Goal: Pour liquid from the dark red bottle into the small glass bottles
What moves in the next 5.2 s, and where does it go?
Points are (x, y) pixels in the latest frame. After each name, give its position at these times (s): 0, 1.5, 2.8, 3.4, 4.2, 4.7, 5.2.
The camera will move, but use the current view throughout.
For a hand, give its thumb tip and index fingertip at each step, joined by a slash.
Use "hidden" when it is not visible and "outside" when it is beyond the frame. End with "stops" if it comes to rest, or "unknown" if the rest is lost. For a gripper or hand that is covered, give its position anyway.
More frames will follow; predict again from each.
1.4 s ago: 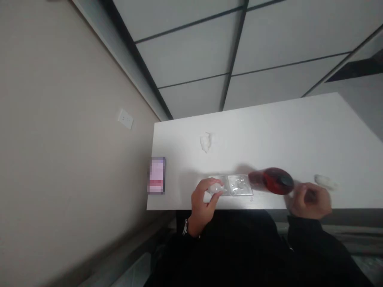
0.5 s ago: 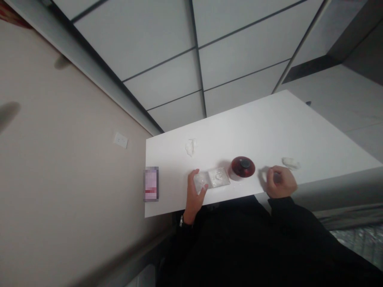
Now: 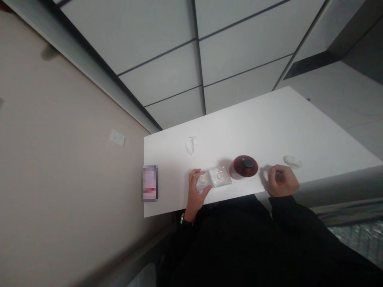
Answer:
small square glass bottle: (203, 180) (202, 179) hidden hidden hidden (194, 177) (194, 177)
small square glass bottle: (220, 176) (220, 176) (220, 176) (212, 173) stops
clear cap with spray pump: (201, 182) (198, 182) hidden hidden hidden (192, 179) (192, 179)
left hand: (210, 185)/(202, 175) (206, 178)/(200, 175) (226, 191)/(220, 165) (212, 184)/(209, 162) (215, 186)/(212, 167) (194, 149)/(192, 143) (196, 140)/(193, 141)

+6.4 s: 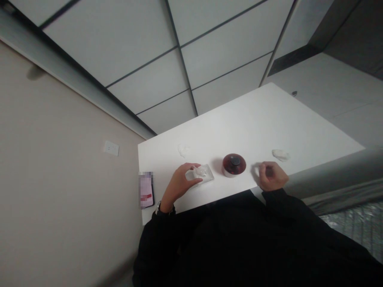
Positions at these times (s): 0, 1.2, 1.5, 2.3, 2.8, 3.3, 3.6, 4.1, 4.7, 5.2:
dark red bottle: (233, 165) (233, 165) (233, 165) (233, 165) (233, 165) (233, 165) (233, 165) (231, 163) (224, 164) (224, 165)
clear cap with spray pump: (191, 175) hidden hidden hidden (203, 173) (200, 173) (200, 173) (203, 176) stops
left hand: (201, 179)/(199, 167) (201, 178)/(207, 154) (202, 179)/(208, 156) (204, 177)/(201, 152) (205, 179)/(201, 153) (205, 177)/(201, 155) (207, 177)/(204, 157) (196, 189)/(178, 169) (195, 187)/(184, 174) (196, 188)/(186, 175)
right hand: (262, 164)/(260, 166) (262, 164)/(260, 167) (262, 164)/(261, 166) (262, 165)/(261, 166) (262, 165)/(261, 167) (262, 165)/(261, 167) (262, 164)/(260, 167) (232, 175)/(238, 159) (234, 173)/(235, 164) (228, 184)/(224, 176)

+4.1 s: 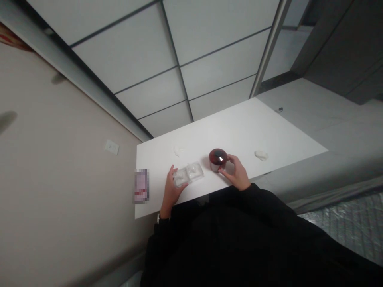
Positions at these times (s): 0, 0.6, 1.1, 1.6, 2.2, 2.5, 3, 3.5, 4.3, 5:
left hand: (188, 183)/(172, 166) (187, 182)/(177, 170) (187, 183)/(179, 171) (187, 182)/(179, 171) (187, 182)/(180, 172) (186, 183)/(181, 172) (186, 183)/(179, 176) (186, 183)/(178, 174) (186, 183)/(178, 178) (176, 176)/(173, 169)
right hand: (219, 170)/(225, 157) (221, 168)/(222, 162) (215, 178)/(212, 171) (195, 181)/(199, 161) (194, 181)/(198, 163) (194, 180)/(196, 165) stops

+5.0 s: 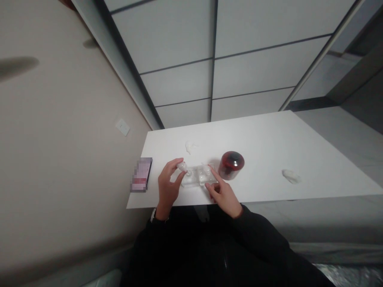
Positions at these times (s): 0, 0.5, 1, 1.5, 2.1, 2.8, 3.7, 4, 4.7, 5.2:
clear cap with spray pump: (183, 167) (180, 161) (186, 137) hidden hidden hidden hidden hidden hidden hidden
clear cap with spray pump: (205, 172) (205, 172) (205, 172) (205, 172) (206, 170) (206, 168) (203, 168) (199, 159) (187, 136) (195, 138)
left hand: (185, 171)/(183, 162) (183, 165)/(179, 156) (188, 138)/(187, 133) (193, 139)/(193, 134) (210, 173)/(215, 164) (205, 174)/(213, 160) (208, 173)/(215, 156) (208, 165)/(208, 151) (193, 135)/(193, 129) (199, 137)/(199, 136)

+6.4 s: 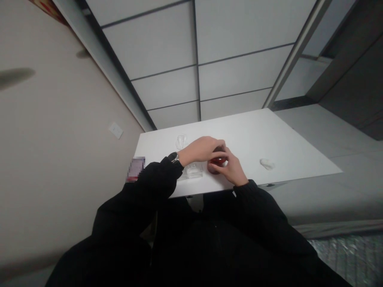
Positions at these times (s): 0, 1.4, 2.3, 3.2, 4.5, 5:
dark red bottle: (217, 163) (236, 155) (218, 179) (205, 172) stops
small square glass bottle: (181, 174) (181, 174) (179, 171) (178, 172) (184, 165) (184, 164)
left hand: (225, 154)/(222, 151) (209, 146)/(214, 144) (183, 180)/(174, 162) (181, 183)/(173, 161) (189, 176)/(188, 151) (189, 174)/(192, 150)
right hand: (210, 163)/(215, 145) (227, 157)/(236, 143) (207, 185)/(213, 167) (195, 180)/(206, 161) stops

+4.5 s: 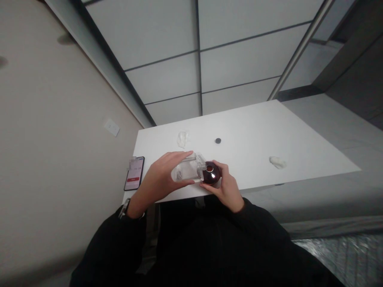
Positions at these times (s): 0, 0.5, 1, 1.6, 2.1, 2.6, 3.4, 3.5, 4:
left hand: (195, 181)/(193, 153) (195, 180)/(198, 152) (194, 179)/(197, 152) (192, 178)/(196, 152) (192, 177)/(198, 152) (193, 176)/(197, 152) (193, 175)/(197, 154) (193, 174)/(197, 154) (194, 174)/(200, 156)

